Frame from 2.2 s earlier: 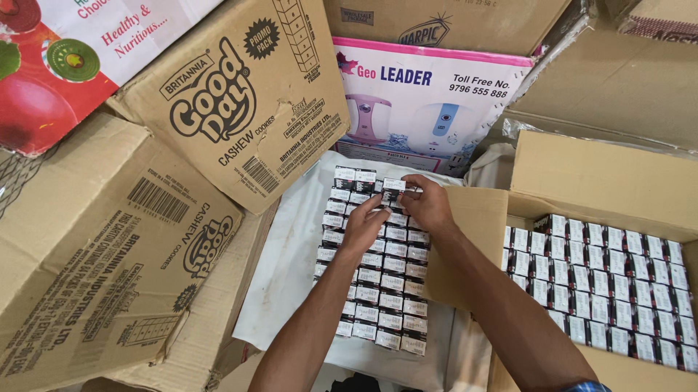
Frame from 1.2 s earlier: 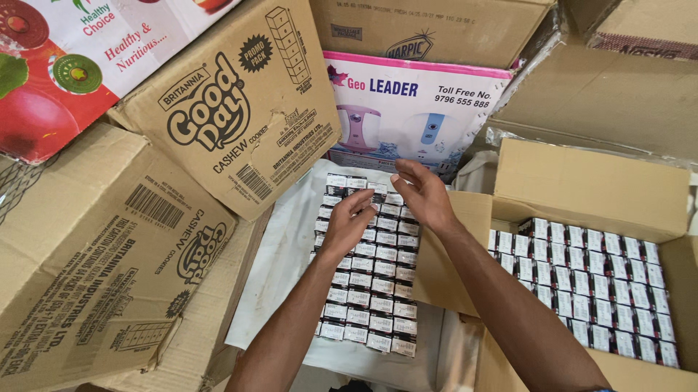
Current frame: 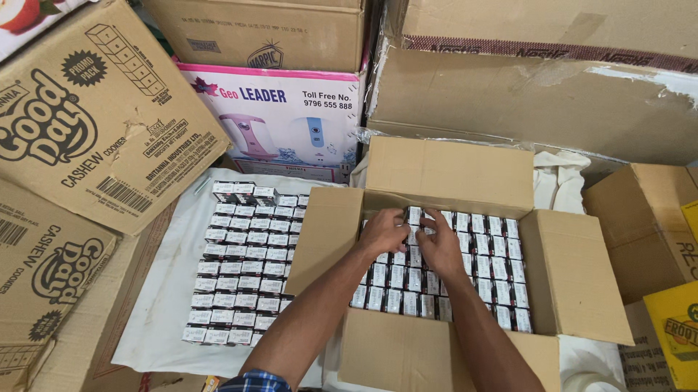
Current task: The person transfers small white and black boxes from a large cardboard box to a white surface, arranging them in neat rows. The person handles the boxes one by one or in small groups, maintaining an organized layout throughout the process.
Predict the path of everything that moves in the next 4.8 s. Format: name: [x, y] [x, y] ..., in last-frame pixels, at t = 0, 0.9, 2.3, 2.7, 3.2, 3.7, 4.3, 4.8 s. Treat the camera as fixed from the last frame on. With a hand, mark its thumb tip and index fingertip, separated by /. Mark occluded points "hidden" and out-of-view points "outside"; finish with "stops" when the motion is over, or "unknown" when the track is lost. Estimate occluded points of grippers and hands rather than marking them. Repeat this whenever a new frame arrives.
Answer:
small white and black box: [414, 216] [404, 207] [290, 201] [289, 196] stops
left hand: [412, 227]/[401, 211] [405, 217]/[399, 215] [274, 203]/[274, 192] [272, 215]/[274, 201] [269, 210]/[274, 200] [269, 201]/[275, 181] [361, 214]/[367, 189] [419, 228]/[415, 199]
right hand: [419, 233]/[425, 208] [416, 229]/[418, 206] [291, 219]/[295, 195] [294, 207]/[297, 187] [291, 206]/[295, 181] [306, 196]/[310, 172] [404, 215]/[409, 192] [445, 239]/[448, 210]

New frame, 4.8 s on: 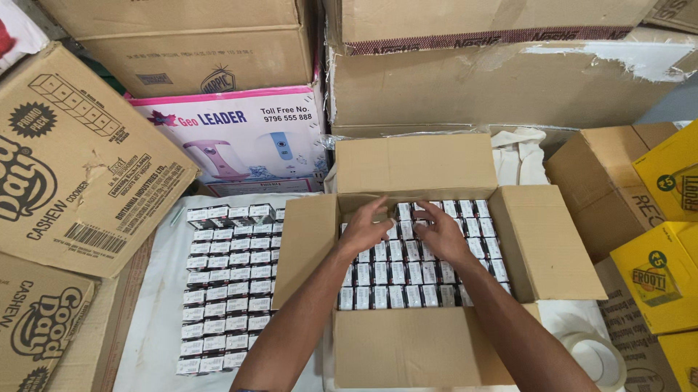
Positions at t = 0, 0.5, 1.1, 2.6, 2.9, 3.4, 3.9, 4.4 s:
small white and black box: [404, 211] [399, 212] [392, 209] [274, 204] [282, 203] [282, 209] stops
left hand: [391, 223]/[384, 195] [409, 219]/[392, 204] [399, 216]/[385, 206] [271, 236]/[253, 219] [289, 236]/[274, 227] [281, 231]/[262, 226] [267, 235]/[264, 226] [280, 239]/[278, 200]
right hand: [418, 229]/[417, 201] [421, 230]/[414, 200] [410, 225]/[403, 199] [280, 218]/[279, 197] [289, 210]/[285, 194] [289, 214]/[281, 199] [288, 219]/[281, 198] [299, 226]/[297, 191]

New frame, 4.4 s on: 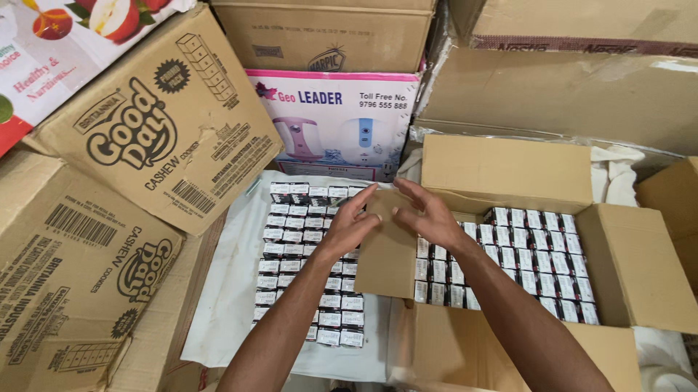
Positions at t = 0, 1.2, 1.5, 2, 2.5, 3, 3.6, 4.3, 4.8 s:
small white and black box: [501, 216] [502, 217] [494, 216] [490, 211] [465, 204] [362, 214] [276, 206] stops
left hand: [382, 223]/[380, 184] [508, 228]/[489, 210] [502, 225]/[481, 214] [504, 221]/[499, 221] [469, 213]/[460, 195] [351, 223]/[354, 197] [260, 224]/[261, 206] [261, 225]/[258, 203] [275, 226]/[273, 195]
right hand: [396, 213]/[396, 178] [513, 235]/[518, 211] [514, 241]/[516, 209] [510, 237]/[509, 213] [485, 219]/[483, 196] [371, 229]/[365, 201] [283, 215]/[280, 193] [286, 215]/[282, 196] [321, 214]/[320, 191]

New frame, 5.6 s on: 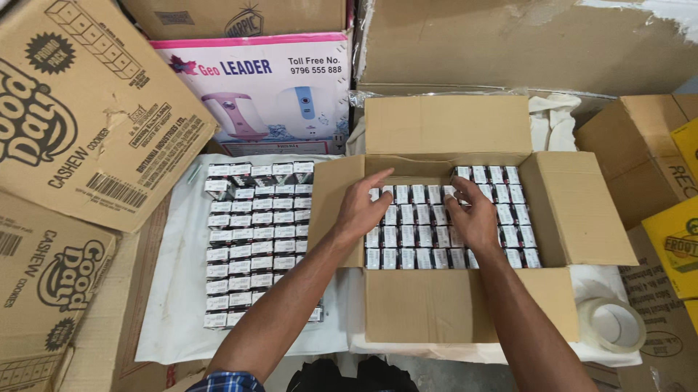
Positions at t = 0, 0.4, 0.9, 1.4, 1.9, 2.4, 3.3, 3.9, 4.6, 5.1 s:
small white and black box: [464, 173] [464, 173] [463, 174] [463, 173] [454, 164] [405, 174] [250, 196] [236, 188] stops
left hand: [388, 194]/[392, 168] [455, 194]/[452, 175] [470, 185]/[454, 170] [475, 180]/[455, 167] [473, 167]/[445, 153] [404, 179]/[394, 156] [237, 212]/[231, 198] [240, 212]/[234, 196] [227, 202]/[226, 179] [291, 192]/[290, 164]
right hand: [447, 198]/[454, 178] [473, 193]/[483, 170] [480, 191]/[483, 162] [480, 194]/[483, 163] [477, 192]/[482, 152] [408, 186]/[412, 162] [258, 205]/[255, 180] [246, 198]/[240, 174] [259, 189]/[265, 158] [353, 192]/[356, 162]

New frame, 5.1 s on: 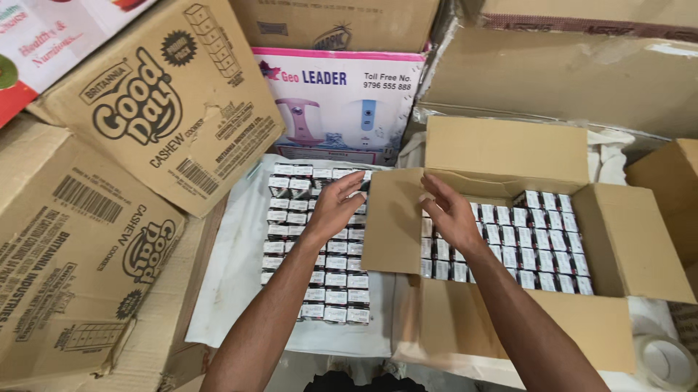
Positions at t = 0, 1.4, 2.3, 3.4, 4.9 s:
small white and black box: [532, 199] [520, 198] [496, 187] [329, 193] [319, 189]
left hand: [364, 195]/[364, 169] [534, 207]/[513, 199] [500, 194]/[487, 180] [333, 222]/[313, 201] [329, 216]/[327, 178]
right hand: [421, 202]/[425, 174] [553, 209]/[553, 196] [510, 198]/[512, 174] [338, 204]/[336, 183] [361, 197]/[362, 167]

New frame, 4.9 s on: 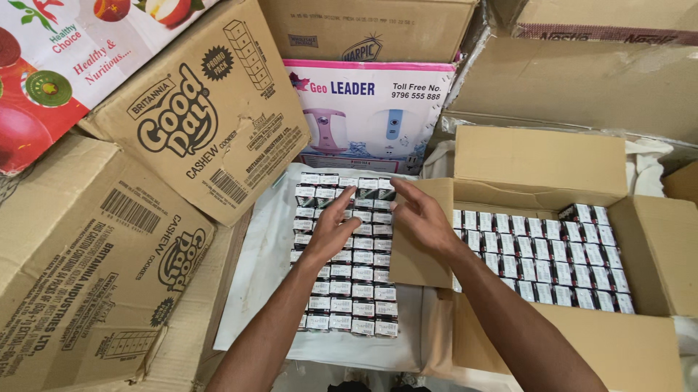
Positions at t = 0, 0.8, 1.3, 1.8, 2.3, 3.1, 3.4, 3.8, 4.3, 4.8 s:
small white and black box: [581, 212] [581, 212] [583, 215] [567, 214] [564, 207] [475, 209] [421, 208] [381, 203] [365, 200] [366, 199]
left hand: [359, 224]/[356, 186] [533, 231]/[537, 194] [579, 231]/[565, 212] [581, 221]/[553, 211] [575, 213]/[553, 209] [476, 215]/[471, 201] [416, 213]/[414, 197] [369, 221]/[369, 207] [368, 223]/[361, 208] [374, 223]/[362, 206]
right hand: [392, 206]/[392, 176] [565, 232]/[572, 210] [581, 228]/[597, 210] [589, 230]/[592, 209] [585, 227]/[586, 205] [487, 225]/[484, 198] [434, 224]/[431, 197] [388, 218]/[390, 196] [373, 212]/[373, 191] [376, 209]/[375, 189]

